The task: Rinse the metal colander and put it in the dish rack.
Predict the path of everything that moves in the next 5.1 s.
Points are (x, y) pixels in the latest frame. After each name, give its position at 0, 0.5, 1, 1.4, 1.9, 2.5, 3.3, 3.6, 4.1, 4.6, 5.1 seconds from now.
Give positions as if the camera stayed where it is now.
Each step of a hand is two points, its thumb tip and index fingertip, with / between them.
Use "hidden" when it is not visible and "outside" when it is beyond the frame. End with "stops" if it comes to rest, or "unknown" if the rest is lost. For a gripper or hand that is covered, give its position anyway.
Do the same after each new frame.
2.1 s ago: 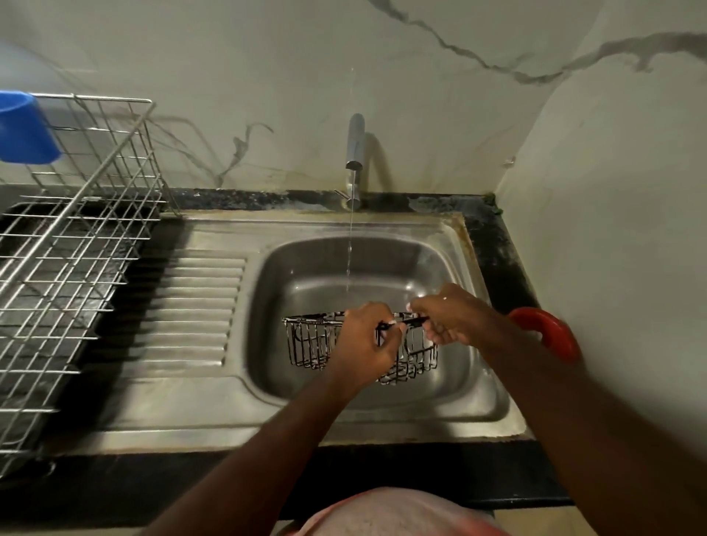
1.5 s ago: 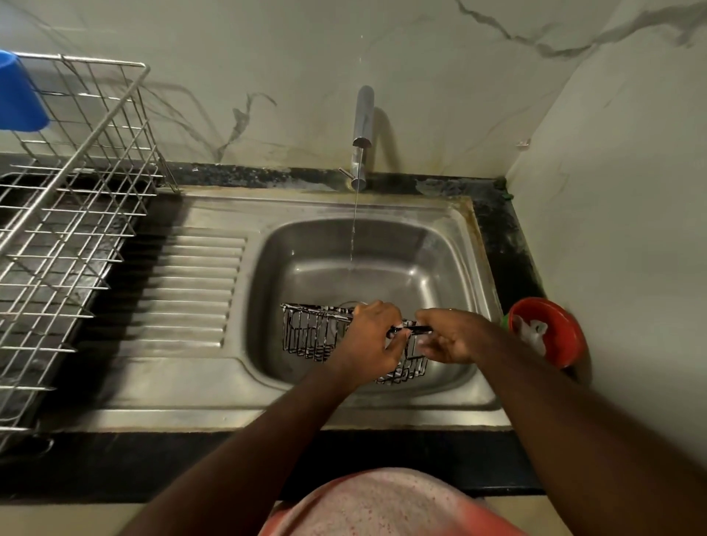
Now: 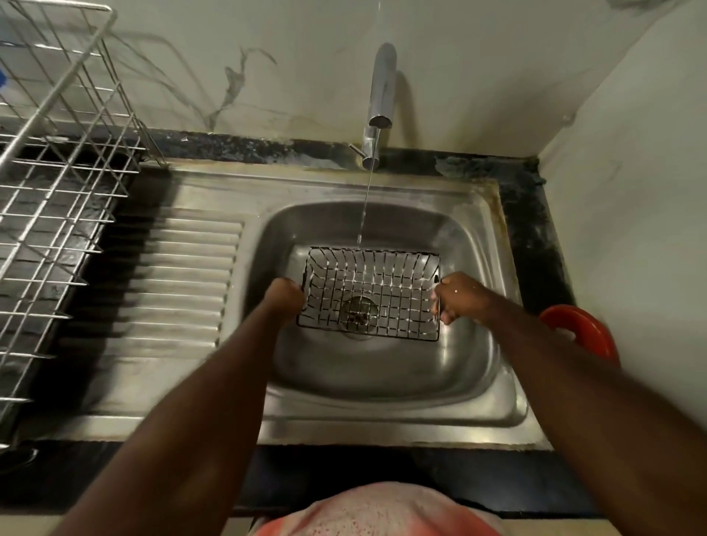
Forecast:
left hand: (295, 292)/(299, 290) (295, 303)/(299, 301) (321, 238)/(316, 254) (356, 139)/(348, 172) (348, 144)/(350, 162) (348, 137)/(350, 150) (371, 145)/(360, 152) (354, 151)/(354, 169) (375, 136)/(359, 143) (349, 147)/(346, 166) (346, 152)/(351, 168)
right hand: (440, 292)/(437, 302) (427, 287)/(426, 296) (432, 272)/(431, 280) (375, 228)/(374, 245) (366, 216)/(360, 231) (364, 212)/(357, 226) (364, 216)/(359, 219) (363, 216)/(352, 217) (362, 215)/(350, 215) (359, 216)/(352, 209) (370, 209)/(356, 202)

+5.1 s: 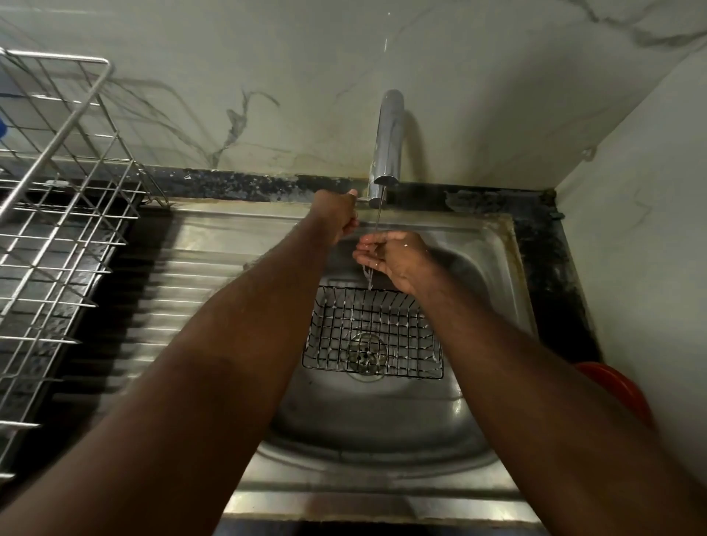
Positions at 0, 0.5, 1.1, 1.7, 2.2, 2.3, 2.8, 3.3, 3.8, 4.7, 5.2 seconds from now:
black wire basket colander: (372, 333) (372, 333) (372, 333) (371, 332) (379, 328) (387, 330) (425, 331) (441, 330) (453, 318) (450, 305) (454, 296)
left hand: (352, 191)/(357, 208) (370, 259)/(378, 257) (351, 232)/(382, 236) (312, 312)/(313, 314) (318, 282)/(324, 284) (325, 271)/(329, 277) (361, 241)/(364, 257) (368, 231)/(373, 228) (366, 253)/(365, 257) (352, 260)/(364, 254) (360, 258)/(376, 248)
right hand: (377, 252)/(362, 245) (376, 249)/(371, 244) (362, 239)/(356, 234) (385, 295)/(381, 296) (409, 295)/(405, 300) (417, 296)/(415, 302) (456, 281)/(463, 279) (470, 282)/(475, 297) (475, 263)/(487, 289) (493, 282)/(490, 273) (503, 281)/(499, 277)

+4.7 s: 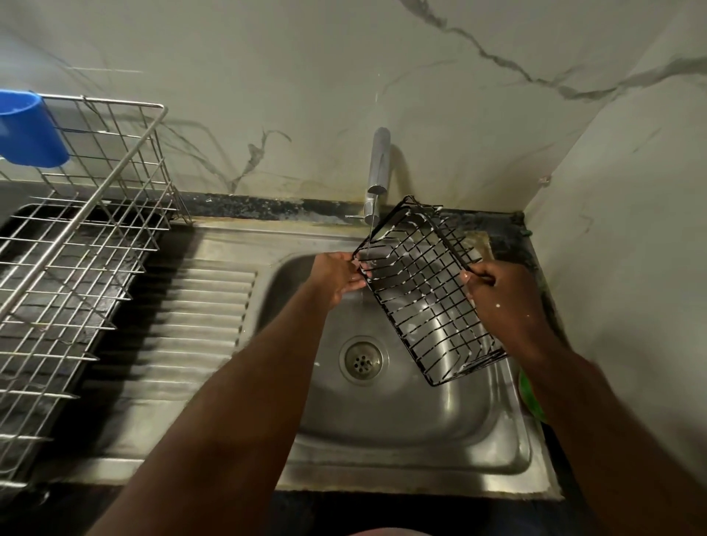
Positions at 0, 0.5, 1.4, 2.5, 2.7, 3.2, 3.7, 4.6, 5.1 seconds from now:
black wire basket colander: (431, 292) (433, 284) (429, 295) (372, 296) (367, 310) (367, 315) (374, 305) (376, 283) (399, 276)
left hand: (350, 266)/(360, 260) (357, 263)/(370, 254) (356, 255)/(359, 256) (308, 263)/(307, 265) (312, 267)/(313, 270) (313, 272)/(311, 275) (331, 258)/(333, 257) (330, 243)/(345, 252) (357, 230)/(356, 220)
right hand: (465, 272)/(463, 267) (472, 270)/(470, 270) (467, 277)/(467, 274) (395, 254)/(398, 260) (372, 216)/(362, 217) (364, 196)/(367, 206) (366, 255)/(368, 234) (408, 233)/(391, 214) (443, 227)/(434, 214)

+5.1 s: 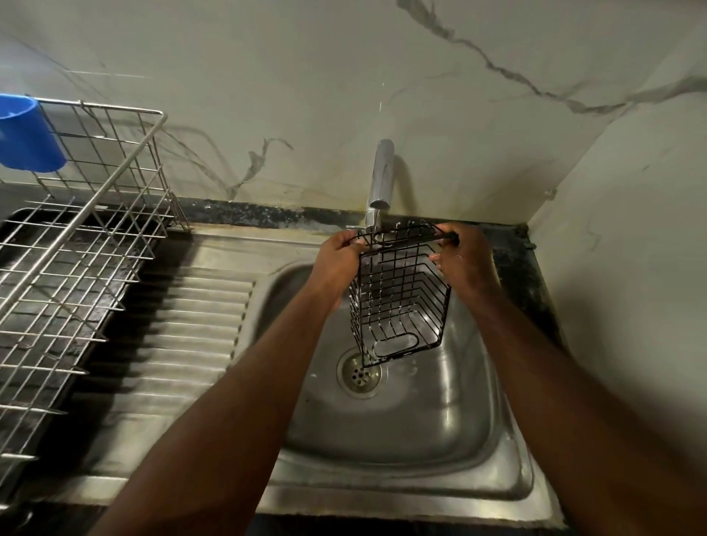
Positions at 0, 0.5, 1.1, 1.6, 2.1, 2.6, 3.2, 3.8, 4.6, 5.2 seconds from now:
black wire basket colander: (401, 293) (407, 287) (416, 291) (404, 282) (390, 283) (385, 297) (393, 287) (385, 288) (401, 289) (383, 302)
left hand: (359, 243)/(358, 232) (360, 231)/(373, 231) (373, 241)/(383, 230) (360, 230)/(363, 227) (347, 239)/(346, 237) (347, 234)/(352, 238) (361, 229)/(366, 233) (362, 235)/(360, 236) (377, 260)/(375, 247) (369, 272)/(374, 254)
right hand: (448, 242)/(438, 228) (452, 244)/(445, 228) (467, 248)/(464, 232) (451, 239)/(444, 224) (438, 236)/(429, 221) (428, 250)/(418, 231) (436, 239)/(423, 220) (428, 239)/(412, 221) (427, 242)/(414, 221) (368, 258)/(354, 237)

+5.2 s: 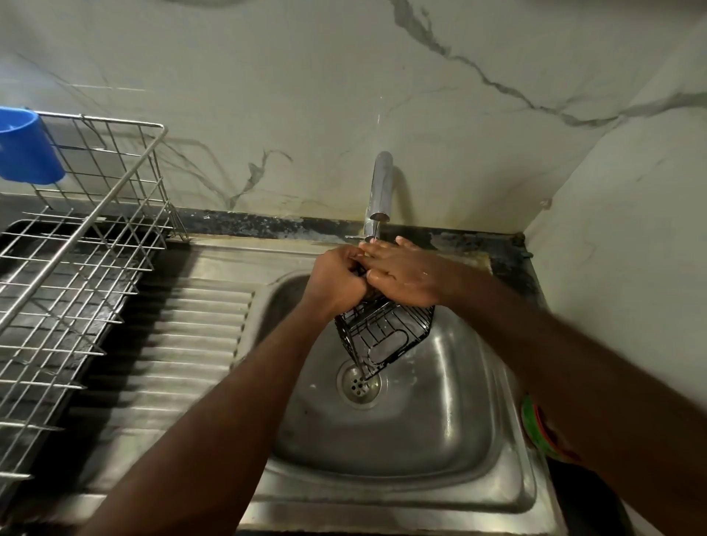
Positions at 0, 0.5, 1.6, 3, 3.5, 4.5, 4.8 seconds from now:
black wire basket colander: (383, 313) (379, 304) (371, 291) (378, 305) (384, 310) (371, 293) (367, 295)
left hand: (369, 282)/(373, 265) (359, 283)/(342, 223) (342, 276)/(345, 247) (346, 285)/(349, 246) (349, 296)/(358, 251) (314, 288)/(307, 251) (310, 292)/(307, 258)
right hand: (368, 270)/(354, 248) (373, 250)/(356, 236) (387, 230)/(374, 218) (357, 266)/(351, 231) (368, 243)/(356, 229) (369, 276)/(360, 238) (354, 280)/(342, 239)

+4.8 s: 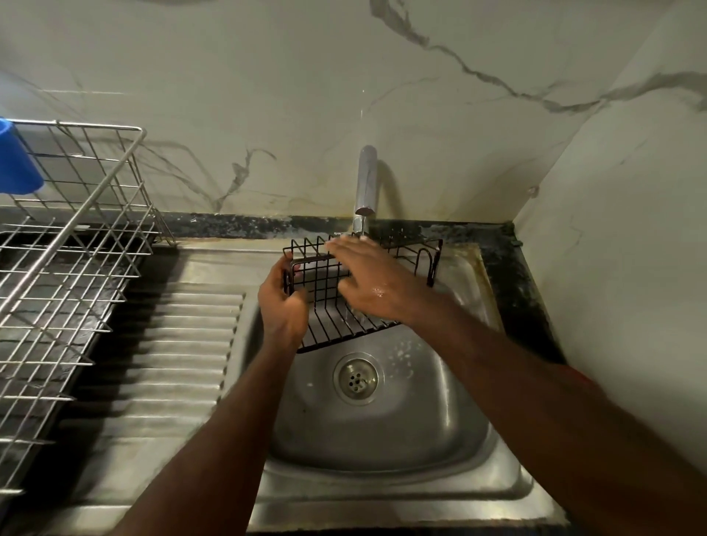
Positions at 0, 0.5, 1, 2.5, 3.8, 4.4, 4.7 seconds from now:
black wire basket colander: (358, 291) (348, 291) (339, 289) (333, 316) (336, 309) (333, 313) (334, 317)
left hand: (300, 290)/(296, 257) (296, 297)/(278, 261) (290, 318)/(264, 279) (362, 302)/(322, 265) (350, 312)/(306, 264) (340, 312)/(308, 280) (341, 314)/(306, 279)
right hand: (343, 276)/(329, 235) (354, 273)/(324, 237) (373, 249)/(353, 223) (349, 286)/(326, 259) (380, 232)/(368, 225) (361, 232)/(347, 217) (363, 238)/(351, 217)

